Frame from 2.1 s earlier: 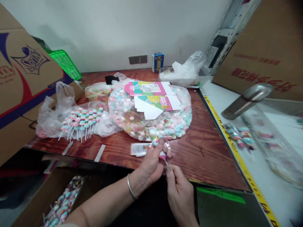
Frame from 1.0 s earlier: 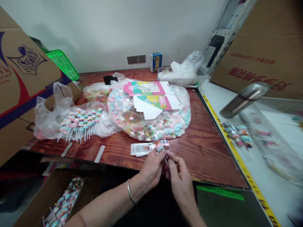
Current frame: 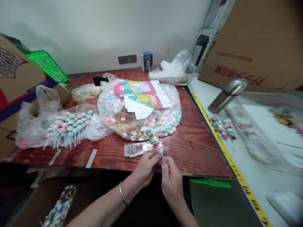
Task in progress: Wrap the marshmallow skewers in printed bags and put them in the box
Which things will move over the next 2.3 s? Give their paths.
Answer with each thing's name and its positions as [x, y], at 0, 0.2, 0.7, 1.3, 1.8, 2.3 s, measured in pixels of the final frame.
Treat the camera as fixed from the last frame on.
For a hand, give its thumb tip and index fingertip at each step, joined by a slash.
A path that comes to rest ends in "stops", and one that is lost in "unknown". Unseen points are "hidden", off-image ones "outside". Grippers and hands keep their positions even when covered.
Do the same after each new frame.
marshmallow skewer in printed bag: [156, 144] [154, 146] [161, 144] [162, 140] [161, 136] [160, 134]
left hand: [162, 154]/[166, 152] [160, 156]/[164, 156] [150, 145]/[156, 146] [151, 145]/[156, 141] [155, 144]/[157, 143] [154, 143]/[158, 141]
right hand: [162, 160]/[158, 164] [164, 159]/[159, 166] [196, 143]/[192, 145] [155, 147]/[156, 153] [157, 146]/[157, 148] [155, 147]/[154, 149]

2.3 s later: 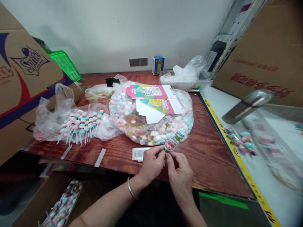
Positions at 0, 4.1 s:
left hand: [166, 151]/[171, 149] [143, 87]/[145, 88]

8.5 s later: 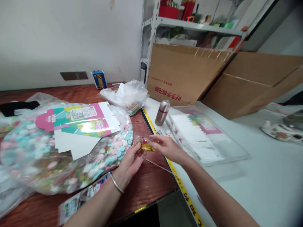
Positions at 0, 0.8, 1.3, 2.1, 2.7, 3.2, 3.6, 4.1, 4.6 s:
clear packet of gold twist ties: [144, 145] [133, 152] [135, 155] [131, 157] [137, 166] [135, 173] stops
thin white stick: [159, 166] [149, 197] hidden hidden hidden hidden hidden hidden hidden
left hand: [141, 144]/[140, 141] [128, 150]/[129, 147] [130, 152]/[131, 148] [125, 155]/[127, 149] [131, 164]/[131, 160] [131, 164]/[133, 164] [131, 165]/[132, 167] [133, 167]/[135, 169] [134, 167]/[136, 169]
right hand: [156, 143]/[153, 143] [168, 196]/[163, 198] [162, 198]/[160, 198] [152, 189]/[152, 192] [144, 173]/[138, 165] [138, 176]/[134, 179] [138, 175]/[133, 179] [139, 179]/[137, 177] [136, 179]/[137, 184]

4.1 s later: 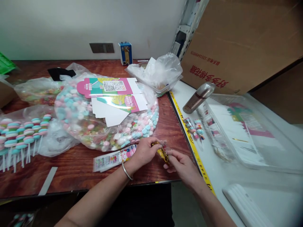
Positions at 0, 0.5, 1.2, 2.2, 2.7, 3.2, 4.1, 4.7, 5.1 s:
clear packet of gold twist ties: [162, 153] [162, 152] [162, 146] [236, 126] [248, 150] stops
bunch of gold twist ties: hidden hidden hidden hidden hidden [215, 180] [156, 152] [154, 156] [155, 148]
left hand: [161, 145]/[163, 148] [162, 145]/[164, 148] [165, 147]/[164, 146] [242, 125]/[239, 122] [259, 147]/[264, 144] [228, 190]/[229, 187] [155, 159]/[157, 157] [155, 168]/[155, 162] [134, 172]/[139, 163]

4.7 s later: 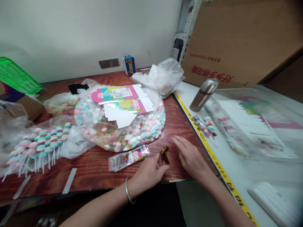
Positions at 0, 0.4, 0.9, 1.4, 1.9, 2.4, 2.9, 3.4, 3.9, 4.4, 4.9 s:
bunch of gold twist ties: [165, 155] [165, 149] [170, 152] stops
clear printed bag: hidden hidden hidden hidden hidden [137, 153] [140, 153] [129, 157] [114, 155] [92, 157] [72, 157]
stack of printed bags: [129, 158] [129, 158] [131, 158] [134, 158] [137, 157] [139, 157] [142, 155] stops
left hand: [167, 166]/[167, 160] [147, 169]/[150, 161] [123, 162]/[124, 157] [128, 165]/[128, 154] [128, 166]/[128, 156] [128, 166]/[128, 157] [128, 166]/[127, 158] [117, 151]/[125, 146] [105, 173]/[115, 150] [86, 154]/[90, 157] [68, 155]/[75, 157]
right hand: [179, 150]/[170, 142] [167, 153]/[169, 153] [137, 155]/[138, 152] [133, 160]/[130, 158] [132, 157]/[140, 152] [134, 156]/[139, 161] [151, 147]/[152, 144] [131, 155]/[133, 151] [120, 150]/[125, 146] [98, 155]/[106, 163] [77, 156]/[81, 153]

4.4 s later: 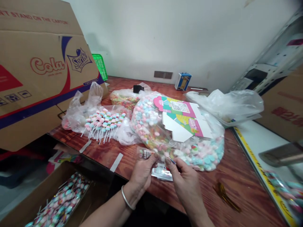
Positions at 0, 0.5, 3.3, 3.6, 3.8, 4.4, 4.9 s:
clear printed bag: [159, 157] [141, 147] [175, 155] [180, 160] [182, 160] [189, 165] [193, 167]
pastel marshmallow skewer: hidden hidden hidden [197, 185] [193, 184] [191, 176] [193, 177]
left hand: [158, 152]/[153, 155] [135, 143]/[135, 146] [180, 148]/[179, 149] [184, 152]/[183, 153] [188, 152]/[186, 155] [192, 154]/[197, 160] [186, 151]/[199, 163]
right hand: [168, 159]/[168, 169] [154, 151]/[152, 149] unknown

